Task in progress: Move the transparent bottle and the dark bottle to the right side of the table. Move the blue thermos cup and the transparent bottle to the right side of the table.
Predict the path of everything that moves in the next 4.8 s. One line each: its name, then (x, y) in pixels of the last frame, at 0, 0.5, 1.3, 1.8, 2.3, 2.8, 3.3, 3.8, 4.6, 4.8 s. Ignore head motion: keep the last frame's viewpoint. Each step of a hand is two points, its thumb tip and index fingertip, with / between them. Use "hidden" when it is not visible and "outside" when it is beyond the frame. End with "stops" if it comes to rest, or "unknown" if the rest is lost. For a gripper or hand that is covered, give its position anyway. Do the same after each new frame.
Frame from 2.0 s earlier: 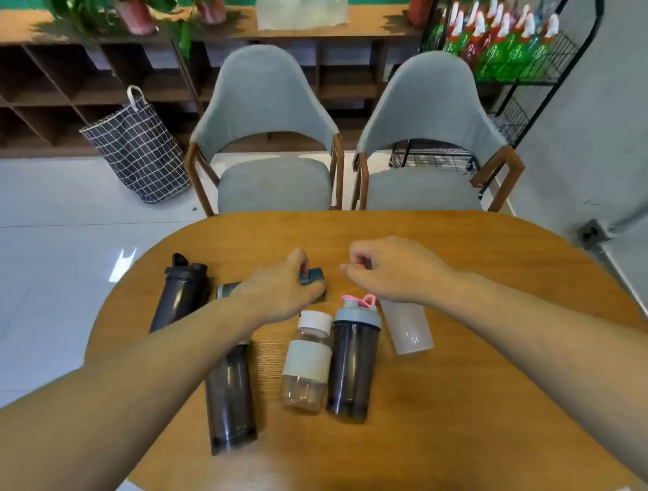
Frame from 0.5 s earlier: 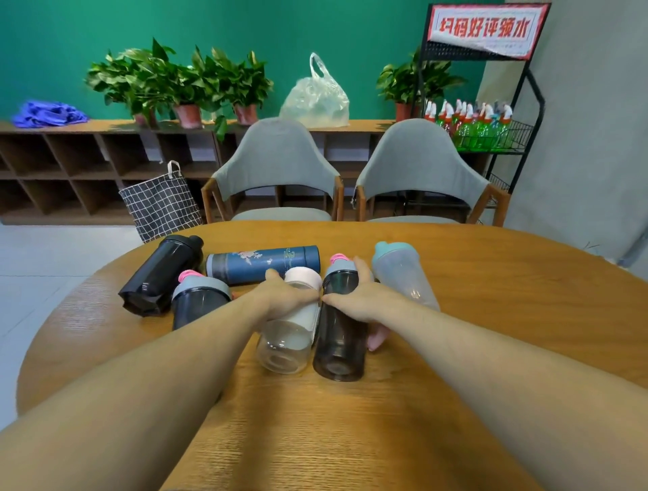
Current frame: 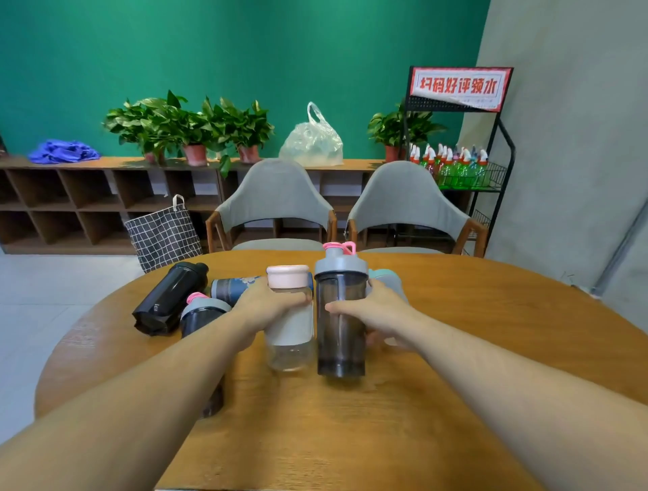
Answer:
clear bottle with pink lid and white sleeve: (290, 319) (356, 267) (524, 254) (521, 264) (518, 260) stops
dark shaker bottle with grey lid and pink cap: (341, 314) (418, 271) (603, 258) (567, 259) (558, 256) stops
blue thermos: (248, 290) (248, 290) (248, 290) (248, 290) (248, 290) (248, 290) (248, 290) (248, 290) (260, 294) (261, 295)
translucent shaker bottle with teal lid: (390, 289) (390, 289) (390, 289) (390, 289) (390, 289) (390, 289) (390, 289) (390, 289) (384, 310) (382, 308)
left hand: (309, 299)/(301, 294) (380, 268)/(347, 228) (548, 252)/(513, 222) (543, 261)/(510, 234) (541, 258)/(510, 232) (523, 247)/(496, 238) (454, 282)/(444, 280) (346, 287)/(330, 294) (292, 291)/(281, 265) (292, 303)/(292, 275)
right hand: (328, 305)/(345, 290) (403, 286)/(439, 244) (588, 260)/(623, 242) (560, 262)/(584, 245) (554, 261)/(574, 242) (576, 274)/(593, 267) (519, 268)/(513, 268) (433, 276)/(433, 255) (358, 296)/(379, 263) (350, 302)/(375, 264)

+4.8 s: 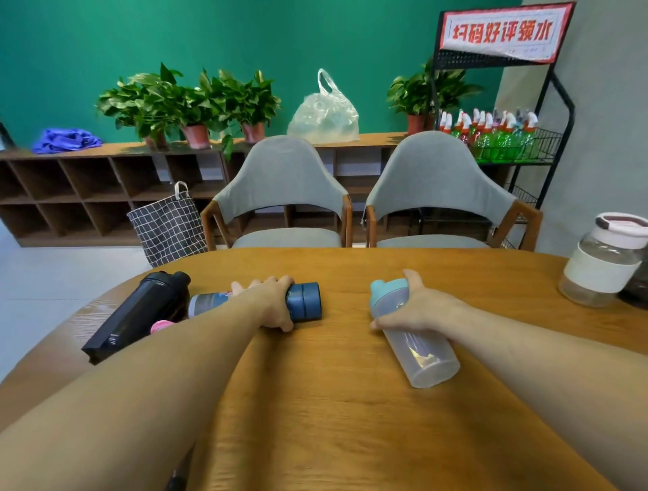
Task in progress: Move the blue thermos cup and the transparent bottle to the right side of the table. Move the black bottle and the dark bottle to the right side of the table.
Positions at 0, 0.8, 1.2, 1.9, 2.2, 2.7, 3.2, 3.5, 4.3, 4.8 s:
blue thermos: (257, 305) (318, 283) (372, 282) (581, 284) (616, 286) (622, 282) (631, 283) (641, 283) outside outside
translucent shaker bottle with teal lid: (413, 334) (447, 309) (524, 323) outside outside outside outside outside outside outside
left hand: (292, 325)/(293, 284) (371, 281)/(354, 237) (459, 252)/(418, 221) outside outside outside outside outside outside (495, 319)/(478, 309)
right hand: (369, 328)/(402, 271) (419, 302)/(469, 229) (504, 307)/(532, 240) outside outside outside outside outside outside (565, 325)/(542, 305)

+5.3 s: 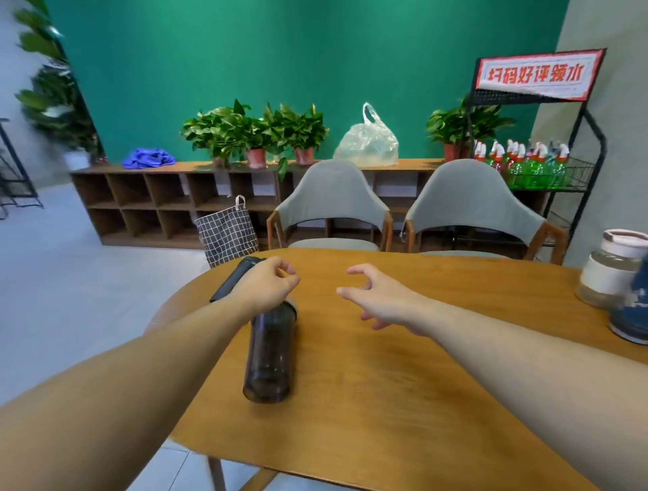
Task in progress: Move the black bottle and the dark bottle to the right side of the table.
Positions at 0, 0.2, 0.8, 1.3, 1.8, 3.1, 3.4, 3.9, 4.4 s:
black shaker bottle: (235, 280) (235, 280) (248, 288) (265, 280) (329, 270) outside outside outside outside
dark shaker bottle with grey lid and pink cap: (270, 349) (270, 349) (280, 332) (317, 303) (404, 291) outside outside outside outside
left hand: (300, 274)/(296, 272) (269, 275)/(265, 271) (269, 277)/(247, 258) (290, 272)/(261, 241) (359, 268)/(322, 216) outside outside outside outside
right hand: (338, 286)/(346, 269) (292, 294)/(315, 278) (261, 318)/(294, 291) (305, 291)/(327, 267) (382, 280)/(408, 238) outside outside outside outside

